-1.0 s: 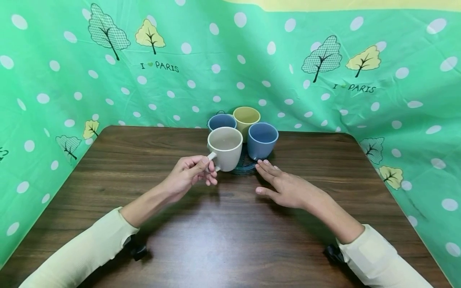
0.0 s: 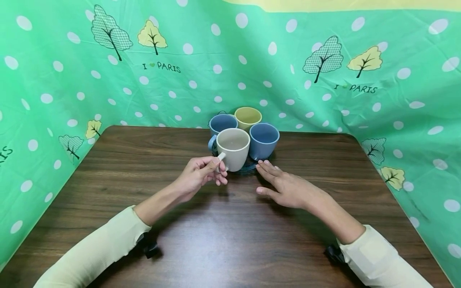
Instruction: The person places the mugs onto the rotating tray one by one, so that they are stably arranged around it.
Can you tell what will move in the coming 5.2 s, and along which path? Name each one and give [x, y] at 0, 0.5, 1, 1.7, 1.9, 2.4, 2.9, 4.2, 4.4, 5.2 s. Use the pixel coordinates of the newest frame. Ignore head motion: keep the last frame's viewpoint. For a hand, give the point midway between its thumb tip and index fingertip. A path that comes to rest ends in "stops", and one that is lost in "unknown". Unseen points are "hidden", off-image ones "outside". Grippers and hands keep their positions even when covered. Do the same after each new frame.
left hand: [229, 166] [236, 166] [241, 166] [251, 166] [255, 166] [262, 164] [265, 162] [267, 159] [266, 160] [259, 162]

